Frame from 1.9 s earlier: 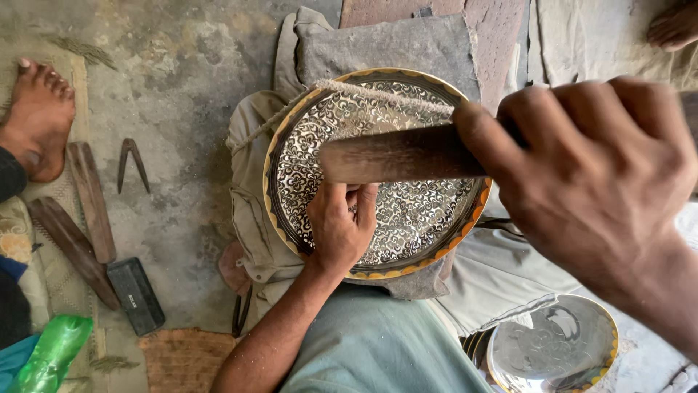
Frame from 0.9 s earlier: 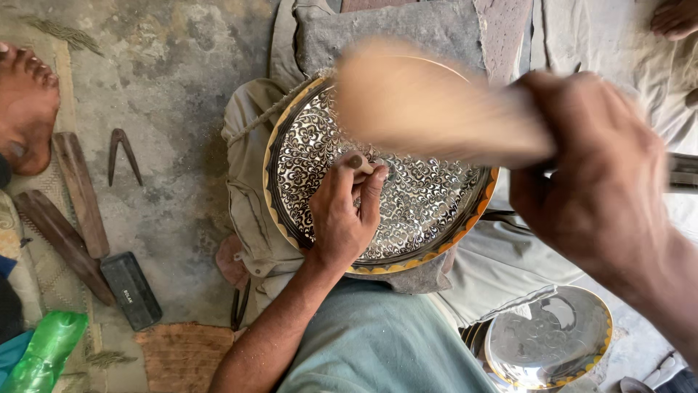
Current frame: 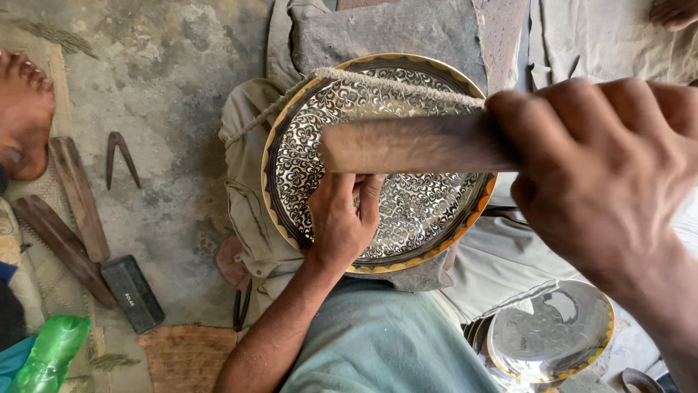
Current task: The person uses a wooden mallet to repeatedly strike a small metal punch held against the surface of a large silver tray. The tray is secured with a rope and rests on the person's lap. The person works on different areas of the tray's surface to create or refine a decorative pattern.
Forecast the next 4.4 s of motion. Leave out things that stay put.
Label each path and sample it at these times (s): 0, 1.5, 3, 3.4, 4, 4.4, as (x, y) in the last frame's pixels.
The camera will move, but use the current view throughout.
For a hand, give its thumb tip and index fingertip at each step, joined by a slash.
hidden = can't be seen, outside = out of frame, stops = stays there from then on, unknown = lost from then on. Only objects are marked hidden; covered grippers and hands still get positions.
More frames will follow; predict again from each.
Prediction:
wooden mallet stick: (485, 143) (448, 179) (529, 186) (530, 192) (515, 211) (511, 220)
left hand: (380, 170)/(370, 160) (372, 173)/(361, 168) (399, 180)/(408, 152) (401, 182)/(416, 154) (396, 180)/(417, 153) (395, 180)/(421, 156)
right hand: (525, 133)/(501, 105) (501, 162)/(489, 125) (540, 224)/(550, 168) (537, 228)/(551, 168) (530, 245)/(553, 188) (524, 258)/(531, 199)

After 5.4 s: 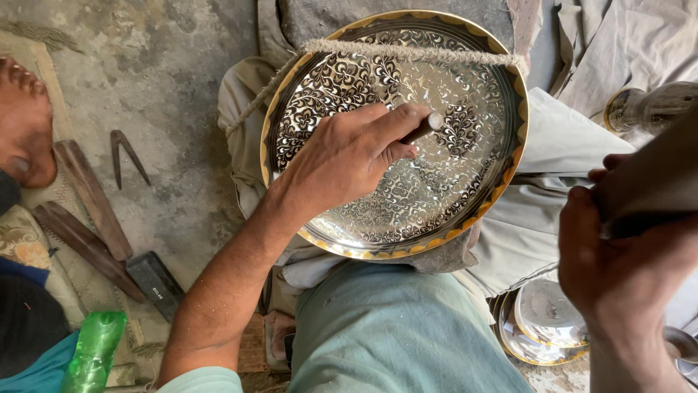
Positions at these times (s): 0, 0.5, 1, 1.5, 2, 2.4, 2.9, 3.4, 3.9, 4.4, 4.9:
wooden mallet stick: (660, 180) (614, 125) (662, 116) (581, 133) (564, 133) (554, 147) (555, 163) (577, 90) (454, 68) (480, 99) (458, 85)
small metal punch: (422, 128) (425, 115) (431, 114) (436, 116) (434, 117) (433, 118) (427, 120) (350, 132) (352, 129) (357, 131) (361, 133)
left hand: (412, 151)/(427, 118) (423, 145)/(429, 105) (425, 143)/(430, 100) (426, 140)/(438, 101) (424, 142)/(440, 105) (421, 142)/(437, 107) (420, 144)/(424, 115) (379, 139)/(365, 140) (376, 133)/(366, 137) (374, 137)/(365, 126) (381, 133)/(370, 139)
right hand: (590, 199)/(620, 146) (598, 187)/(651, 135) (586, 159)/(622, 111) (588, 174)/(617, 127) (581, 175)/(608, 124) (575, 184)/(593, 127) (589, 206)/(594, 158) (611, 134)/(630, 57) (548, 96)/(507, 12) (542, 106)/(513, 40) (542, 109)/(515, 39)

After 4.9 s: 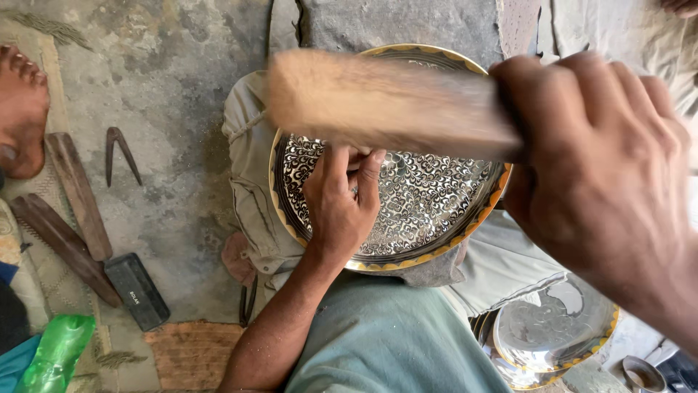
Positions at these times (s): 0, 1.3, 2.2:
wooden mallet stick: (458, 114) (589, 201) (610, 162)
small metal punch: (361, 151) (431, 152) (438, 157)
left hand: (380, 152)/(369, 156) (427, 171)/(436, 145) (425, 176)/(437, 150)
right hand: (530, 141)/(511, 79) (567, 231)/(601, 207) (530, 201)/(556, 181)

